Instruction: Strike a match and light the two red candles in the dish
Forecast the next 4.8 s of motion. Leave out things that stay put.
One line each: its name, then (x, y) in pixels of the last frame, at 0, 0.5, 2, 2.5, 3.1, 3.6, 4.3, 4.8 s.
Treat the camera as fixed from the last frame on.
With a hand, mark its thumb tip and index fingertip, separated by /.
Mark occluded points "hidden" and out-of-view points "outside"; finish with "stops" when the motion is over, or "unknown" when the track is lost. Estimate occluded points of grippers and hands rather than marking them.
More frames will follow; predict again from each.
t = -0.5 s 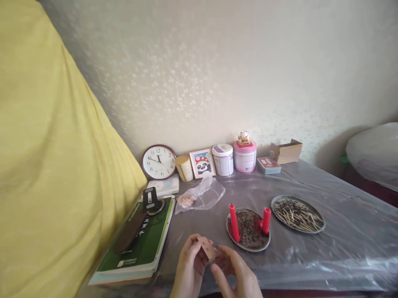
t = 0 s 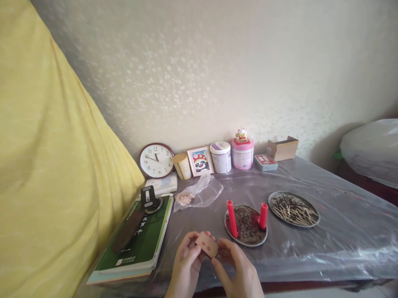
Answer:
left hand: (199, 244)/(199, 237) (198, 244)/(198, 235) (194, 243)/(194, 233) (195, 245)/(197, 236) (192, 242)/(194, 234) (199, 241)/(197, 228) (210, 246)/(203, 232) (209, 243)/(202, 231)
right hand: (218, 259)/(217, 243) (219, 259)/(217, 241) (216, 251)/(214, 251) (213, 252)/(216, 272) (209, 256)/(215, 275) (208, 256)/(214, 272) (222, 260)/(219, 268) (223, 257)/(221, 269)

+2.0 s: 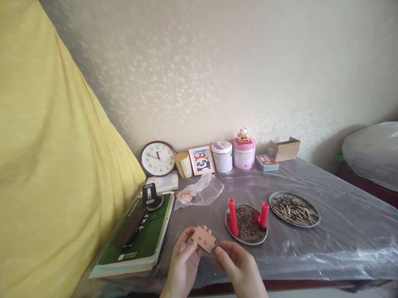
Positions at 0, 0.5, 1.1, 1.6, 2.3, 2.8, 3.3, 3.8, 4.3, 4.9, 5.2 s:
small brown matchbox: (204, 240) (206, 245) (205, 246) (204, 243) (208, 244) (207, 244) (201, 243) (201, 239) (204, 237) (209, 252) (211, 249)
wooden matchstick: hidden hidden hidden hidden hidden hidden (212, 248) (207, 251) (219, 241) (219, 237) (220, 237)
left hand: (195, 240)/(196, 231) (197, 242)/(199, 234) (194, 239)/(196, 232) (201, 238)/(198, 226) (211, 243)/(204, 230) (210, 240)/(203, 229) (196, 234)/(192, 226) (202, 239)/(199, 228) (205, 239)/(203, 237) (213, 255)/(216, 251) (204, 246)/(212, 239)
right hand: (217, 249)/(215, 249) (214, 249)/(216, 270) (210, 254)/(216, 272) (209, 253)/(214, 269) (222, 258)/(219, 266) (224, 255)/(221, 267) (216, 254)/(217, 265) (212, 257)/(212, 264) (223, 248)/(222, 250) (225, 251)/(216, 246) (223, 250)/(216, 250)

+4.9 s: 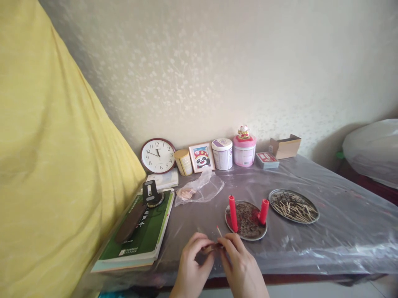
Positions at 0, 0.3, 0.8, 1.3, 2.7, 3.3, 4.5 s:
small brown matchbox: (210, 247) (211, 244) (213, 246) (203, 234) (211, 242) (208, 241) (183, 226)
wooden matchstick: (220, 233) (220, 233) (220, 232) (223, 230) (222, 240) (220, 242) (226, 232)
left hand: (214, 250)/(216, 246) (205, 241)/(212, 235) (208, 246)/(215, 245) (196, 233)/(206, 235) (207, 245)/(214, 242) (206, 244)/(212, 241) (178, 226)/(186, 222)
right hand: (225, 246)/(216, 242) (223, 245)/(216, 245) (224, 246)/(217, 246) (227, 241)/(220, 238) (227, 242)/(224, 241) (228, 247)/(223, 245) (233, 232)/(230, 234)

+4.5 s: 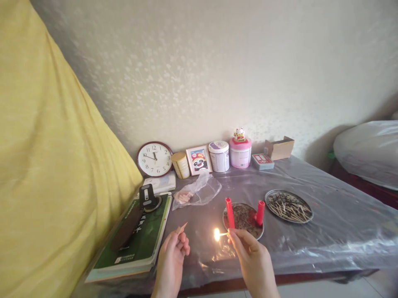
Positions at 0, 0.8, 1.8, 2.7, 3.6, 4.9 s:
small brown matchbox: (180, 230) (181, 229) (182, 229) (202, 223) stops
left hand: (176, 230)/(184, 226) (177, 229)/(184, 224) (178, 230)/(185, 226) (199, 227)/(203, 218) stops

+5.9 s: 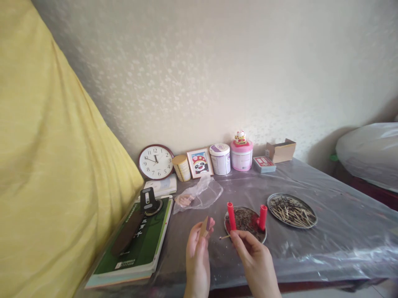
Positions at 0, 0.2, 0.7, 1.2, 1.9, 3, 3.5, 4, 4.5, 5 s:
small brown matchbox: (205, 228) (205, 228) (204, 227) (204, 227) (191, 230) (184, 229) stops
wooden matchstick: (226, 236) (226, 237) (226, 237) (226, 237) (231, 226) (240, 205) (238, 203) stops
left hand: (201, 234)/(205, 223) (201, 235)/(205, 223) (200, 235)/(204, 223) (199, 234)/(204, 223) (187, 235)/(191, 227) (176, 237)/(181, 228) stops
right hand: (232, 234)/(230, 238) (232, 234)/(230, 238) (232, 234)/(230, 239) (231, 233)/(230, 239) (237, 224)/(235, 230) (248, 204)/(245, 206) (245, 204)/(244, 206) (244, 205)/(242, 207) (243, 205)/(242, 207) (247, 204)/(245, 206)

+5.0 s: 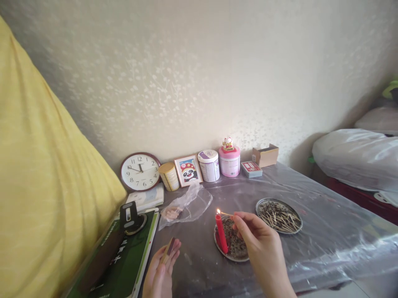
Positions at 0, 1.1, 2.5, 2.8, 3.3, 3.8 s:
wooden matchstick: (226, 214) (260, 216) (259, 217) (259, 217) (260, 215) (290, 215)
right hand: (235, 216)/(233, 217) (268, 216)/(265, 218) (268, 217)/(265, 220) (268, 216)/(264, 220) (268, 216)/(265, 219) (295, 213)/(293, 216)

